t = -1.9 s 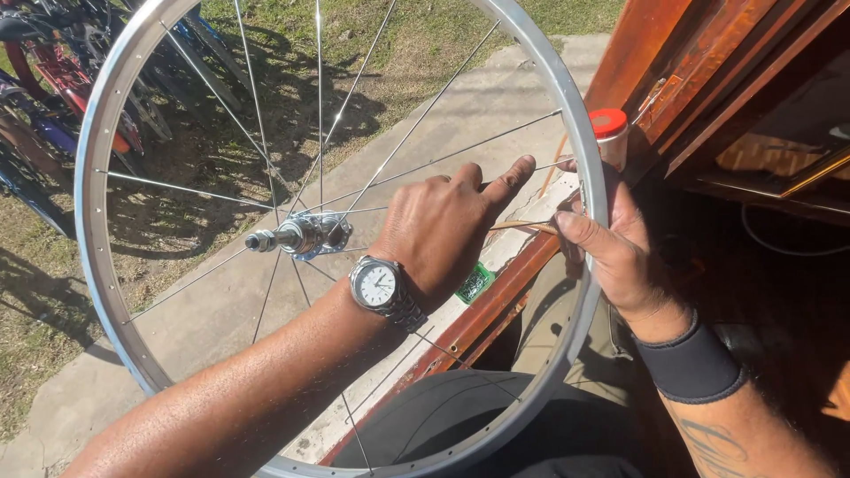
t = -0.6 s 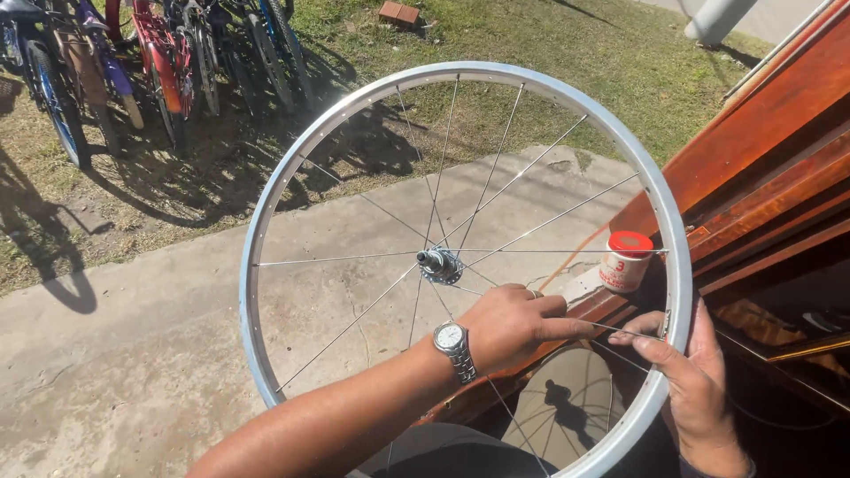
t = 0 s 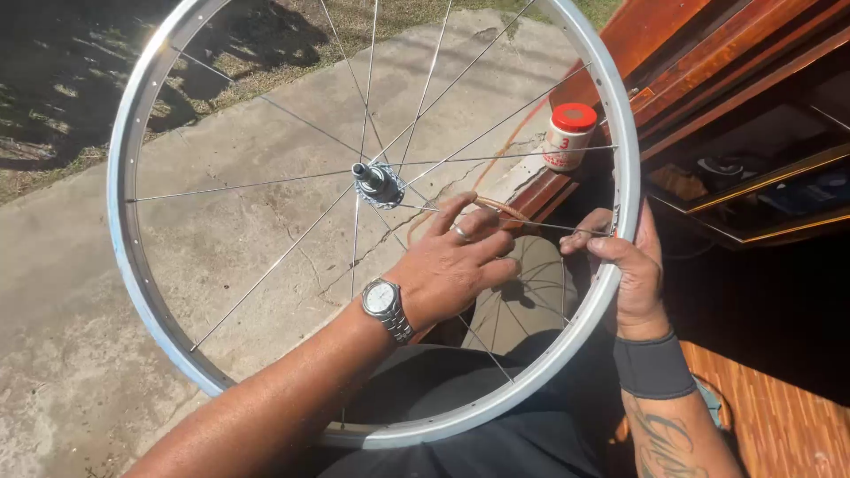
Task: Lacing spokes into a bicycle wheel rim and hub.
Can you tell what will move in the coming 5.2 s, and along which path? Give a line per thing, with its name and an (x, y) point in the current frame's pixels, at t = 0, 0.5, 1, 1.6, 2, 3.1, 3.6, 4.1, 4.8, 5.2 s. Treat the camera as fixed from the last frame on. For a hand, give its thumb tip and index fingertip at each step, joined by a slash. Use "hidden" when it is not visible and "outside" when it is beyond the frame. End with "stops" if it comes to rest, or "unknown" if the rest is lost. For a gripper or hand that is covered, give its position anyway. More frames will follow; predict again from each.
silver spoked bicycle wheel: (377, 189) (329, 198) (268, 283) (327, 322) (333, 319) (343, 310) (349, 311) (353, 312) (388, 303) (385, 290)
left hand: (501, 260)/(505, 268) (482, 286)/(488, 289) (386, 273)/(412, 265) (398, 285)/(413, 270) (393, 294)/(408, 279) (393, 292)/(405, 281) (392, 291)/(403, 281) (401, 297)/(412, 287) (418, 297)/(427, 293) (416, 295)/(427, 295)
right hand: (589, 245)/(611, 185) (558, 238)/(568, 182) (418, 207)/(409, 162) (425, 225)/(422, 231) (453, 253)/(447, 247) (446, 218)/(450, 219) (426, 225)/(425, 226) (435, 220)/(436, 221) (460, 223)/(458, 223) (499, 230)/(496, 229)

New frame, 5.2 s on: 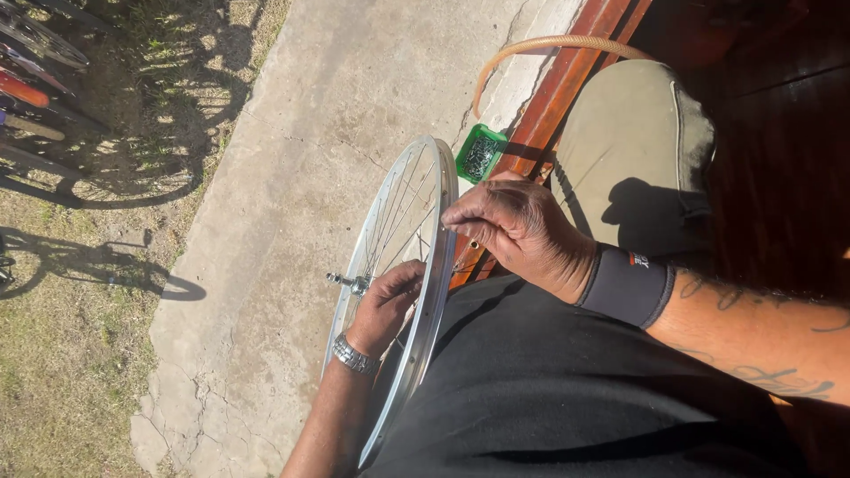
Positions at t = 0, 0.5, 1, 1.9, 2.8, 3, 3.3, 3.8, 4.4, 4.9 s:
silver spoked bicycle wheel: (388, 292) (361, 307) (369, 293) (353, 319) (370, 294) (379, 285) (388, 281) (383, 291) (379, 317) (384, 303)
small metal spoke nipple: hidden hidden hidden (460, 241) (447, 264) (445, 267) (457, 263) (464, 261) (477, 236) (499, 218)
left hand: (424, 281)/(436, 274) (427, 279)/(438, 267) (426, 280)/(441, 269) (428, 280)/(443, 278) (427, 272)/(441, 272) (428, 270)/(441, 266) (433, 269)/(445, 263) (438, 262)/(454, 258) (445, 248)/(456, 241) (459, 248)/(464, 240)
right hand: (450, 225)/(446, 225) (424, 231)/(421, 234) (427, 221)/(420, 226) (465, 234)/(466, 232) (455, 271)/(447, 256) (463, 268)/(451, 258) (464, 268)/(461, 258) (458, 271)/(466, 257) (466, 244)/(474, 225) (502, 230)/(502, 216)

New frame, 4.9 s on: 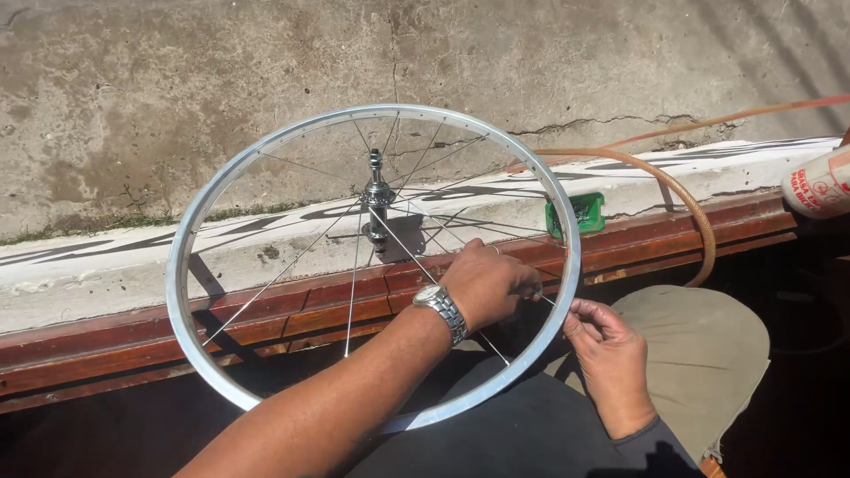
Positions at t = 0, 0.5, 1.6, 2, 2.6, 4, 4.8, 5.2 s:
silver spoked bicycle wheel: (375, 252) (376, 236) (364, 233) (366, 230) (358, 236) (360, 228) (360, 224) (362, 222)
small metal spoke nipple: (568, 309) (564, 309) (563, 300) (560, 290) hidden hidden hidden hidden
left hand: (515, 294)/(528, 295) (521, 288)/(528, 289) (522, 285)/(528, 280) (522, 281)/(530, 277) (520, 281)/(518, 281) stops
right hand: (564, 321)/(567, 308) (557, 316)/(560, 306) (552, 308)/(556, 299) (551, 305)/(554, 296) (551, 295)/(555, 286) stops

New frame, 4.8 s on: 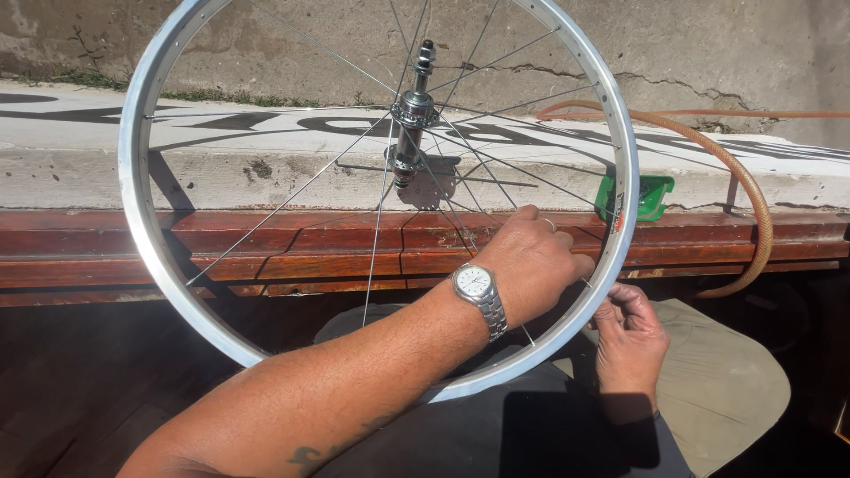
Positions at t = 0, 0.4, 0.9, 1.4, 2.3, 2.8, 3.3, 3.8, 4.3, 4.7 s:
silver spoked bicycle wheel: (385, 166) (389, 163) (404, 183) (409, 190) (428, 194) (430, 192) stops
left hand: (573, 273)/(566, 275) (579, 275)/(573, 275) (571, 269)/(580, 271) (573, 260)/(577, 255) (596, 271)/(587, 266) (596, 272)/(588, 265) (589, 268)/(579, 261) stops
right hand: (595, 296)/(600, 289) (597, 299)/(603, 293) (604, 292)/(606, 289) (594, 279)/(602, 278) (607, 280)/(639, 279) (606, 284)/(636, 282) (606, 282)/(630, 279) (605, 284)/(629, 280) (604, 282)/(627, 273) (597, 282)/(624, 265)

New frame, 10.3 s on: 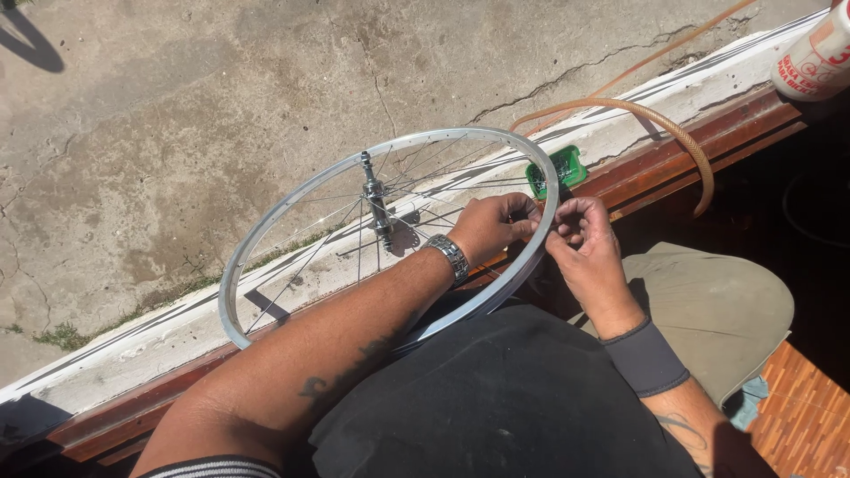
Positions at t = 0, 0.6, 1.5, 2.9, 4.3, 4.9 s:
silver spoked bicycle wheel: (388, 231) (383, 230) (383, 232) (392, 235) (314, 75) (350, 31)
left hand: (536, 229)/(531, 225) (532, 228)/(528, 223) (533, 227)/(529, 223) (538, 229)/(533, 225) (588, 277)/(588, 256) (604, 277)/(601, 251)
right hand: (546, 232)/(561, 213) (547, 232)/(561, 209) (548, 232)/(560, 212) (545, 174)/(550, 175) (656, 191)/outside (695, 196)/outside

